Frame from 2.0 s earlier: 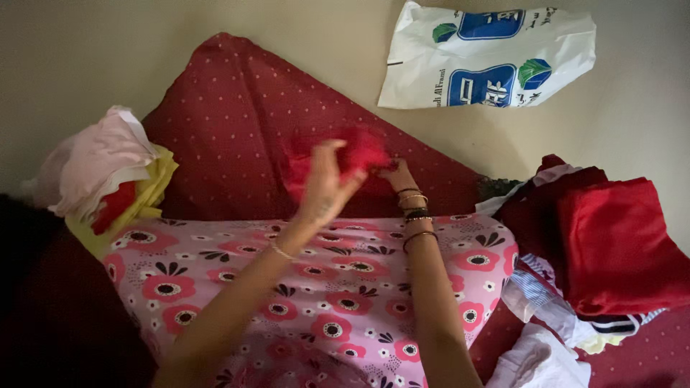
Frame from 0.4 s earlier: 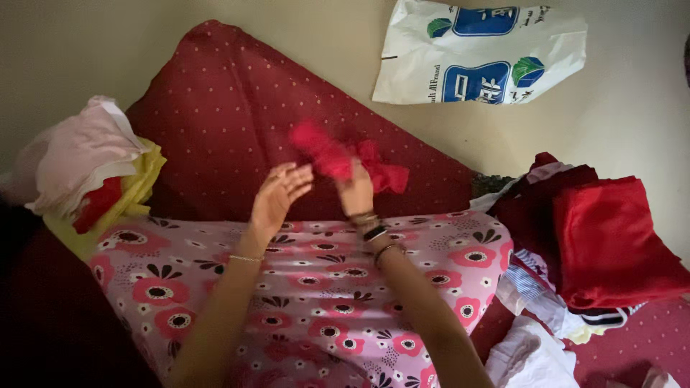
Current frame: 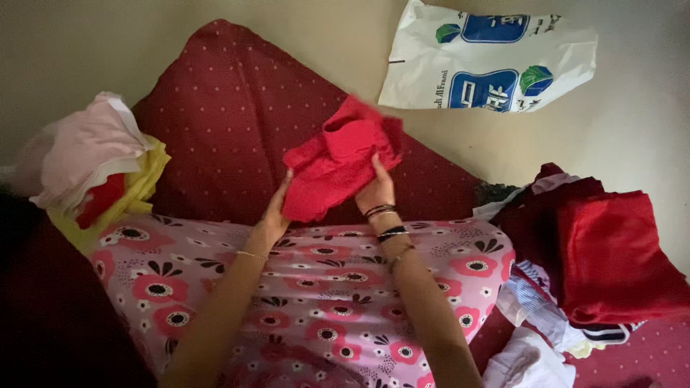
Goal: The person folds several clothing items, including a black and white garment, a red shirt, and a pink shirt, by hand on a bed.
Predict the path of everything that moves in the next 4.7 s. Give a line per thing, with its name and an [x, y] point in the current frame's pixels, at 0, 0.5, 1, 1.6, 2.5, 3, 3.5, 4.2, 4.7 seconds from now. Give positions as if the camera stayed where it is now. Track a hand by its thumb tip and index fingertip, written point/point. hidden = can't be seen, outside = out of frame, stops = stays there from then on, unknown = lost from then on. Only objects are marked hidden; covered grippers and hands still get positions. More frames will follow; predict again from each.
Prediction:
red shirt: [341, 158] [341, 172] [547, 149] [625, 243] [607, 242] [602, 249] stops
left hand: [286, 174]/[300, 170] [310, 204]/[298, 179] [312, 191]/[315, 185] [313, 189]/[315, 186] [315, 198]/[318, 195] [322, 198]/[324, 193] [321, 200]/[324, 195] [133, 148]/[103, 141] [76, 131]/[89, 127]
right hand: [376, 157]/[360, 148] [360, 167]/[356, 160] [551, 185]/[538, 182] [579, 264]/[590, 255] [624, 226]/[644, 232] [616, 227]/[646, 233] [404, 171]/[410, 163] [360, 200]/[364, 191] [361, 200]/[363, 189]

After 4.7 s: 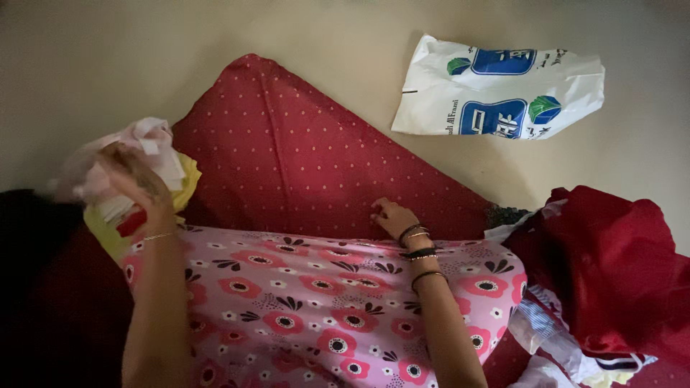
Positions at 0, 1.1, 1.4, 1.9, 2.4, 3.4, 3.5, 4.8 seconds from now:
pink shirt with white trim: [124, 156] [184, 155] [187, 153] [117, 68] [347, 146] [353, 153] stops
folded white garment with red print: hidden hidden hidden [171, 176] [171, 176] [183, 173] [184, 173] [133, 179]
left hand: [117, 150]/[128, 147] [163, 162]/[141, 166] [153, 150]/[131, 153] [252, 83]/[233, 57] [292, 216]/[288, 196] [172, 134]/[142, 129] [169, 130]/[143, 127] [219, 154]/[206, 147]
right hand: [374, 216]/[376, 206] [377, 215]/[380, 206] [378, 215]/[381, 205] [377, 216]/[381, 203] [380, 202]/[400, 179] [379, 210]/[390, 186] [379, 210]/[390, 186] [379, 203]/[390, 180]

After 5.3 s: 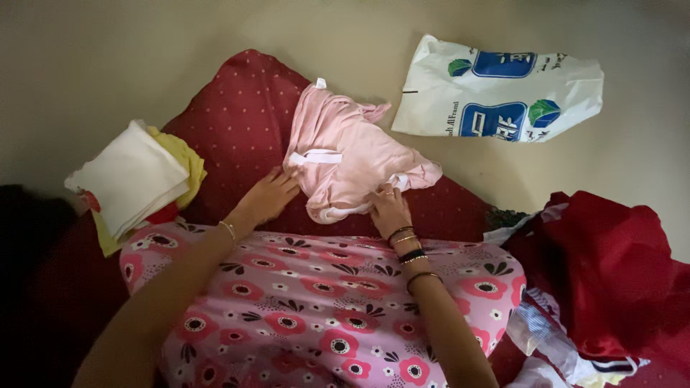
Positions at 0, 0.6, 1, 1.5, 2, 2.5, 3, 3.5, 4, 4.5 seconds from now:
pink shirt with white trim: [354, 153] [353, 161] [333, 151] [335, 155] [331, 147] stops
left hand: [282, 202]/[299, 180] [283, 190]/[289, 171] [227, 149]/[211, 144] [327, 226]/[330, 210] [297, 182]/[290, 169] [286, 173]/[276, 160] [271, 160]/[272, 161] [276, 160]/[281, 170] [274, 158]/[281, 171] [267, 155]/[277, 163]
right hand: [371, 210]/[368, 199] [348, 234]/[342, 224] [351, 214]/[349, 195] [348, 216]/[346, 207] [391, 188]/[395, 177] [398, 190]/[401, 176] [378, 200]/[373, 189] [390, 181]/[393, 187] [389, 178]/[397, 185] [401, 181]/[398, 180]

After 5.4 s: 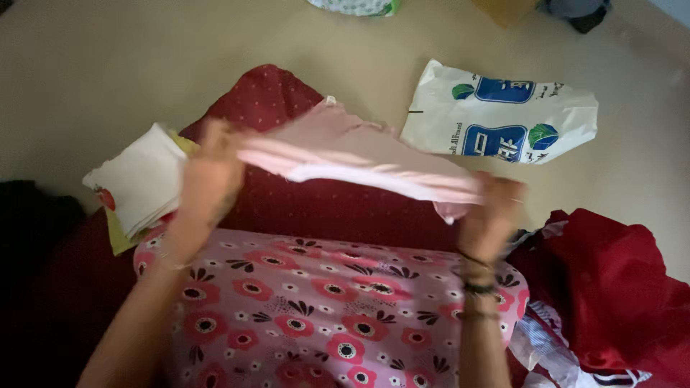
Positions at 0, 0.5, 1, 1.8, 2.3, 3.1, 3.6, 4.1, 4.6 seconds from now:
pink shirt with white trim: [350, 156] [362, 187] [398, 35] [331, 180] [331, 180] [331, 183] [332, 179] [328, 180] [323, 179]
left hand: [241, 145]/[247, 137] outside [181, 1]/[189, 16] [257, 147]/[232, 130] [246, 166]/[223, 155] [231, 163]/[222, 157] [240, 134]/[247, 133] [283, 170]/[279, 161] [253, 189]/[235, 185]
right hand: [480, 197]/[491, 172] [550, 163]/[538, 148] [592, 70]/[587, 65] [423, 161]/[427, 149] [421, 190]/[441, 185] [433, 177]/[445, 178] [431, 184]/[439, 180] [412, 176]/[407, 179] [399, 192]/[416, 185]

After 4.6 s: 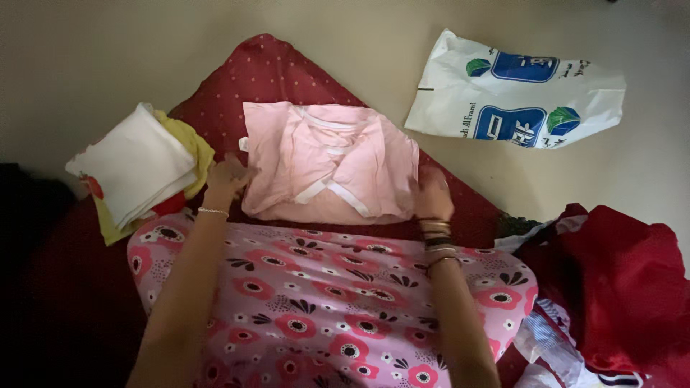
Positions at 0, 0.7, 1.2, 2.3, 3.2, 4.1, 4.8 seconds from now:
pink shirt with white trim: [330, 165] [336, 167] [333, 158] [329, 169] [366, 176] stops
left hand: [257, 174]/[238, 170] [254, 212]/[259, 203] [248, 156]/[241, 143] [248, 165]/[247, 157] [405, 186]/[408, 171] [353, 182]/[349, 159] [341, 197]/[322, 183]
right hand: [411, 181]/[429, 173] [408, 210]/[412, 206] [420, 171]/[429, 158] [418, 184]/[421, 180] [414, 176]/[408, 175] [354, 186]/[362, 161] [347, 190]/[368, 160]

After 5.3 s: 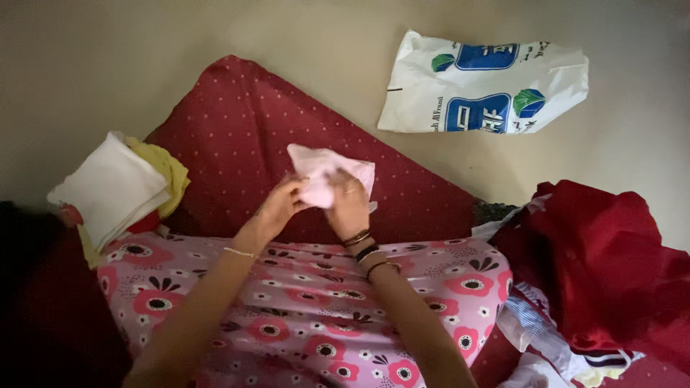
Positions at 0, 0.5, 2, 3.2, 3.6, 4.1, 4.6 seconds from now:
pink shirt with white trim: [332, 177] [338, 173] [338, 171] [340, 179] [341, 176] [344, 208] [313, 192]
left hand: [301, 180]/[308, 176] [279, 175]/[285, 181] [309, 196]/[316, 198] [316, 208]/[308, 199] [316, 208]/[322, 202] [297, 185]/[303, 180] [285, 182]/[277, 178]
right hand: [329, 198]/[332, 170] [361, 171]/[364, 172] [343, 206]/[340, 187] [324, 230]/[325, 192] [341, 214]/[335, 185] [363, 209]/[358, 208] [355, 195]/[363, 181]

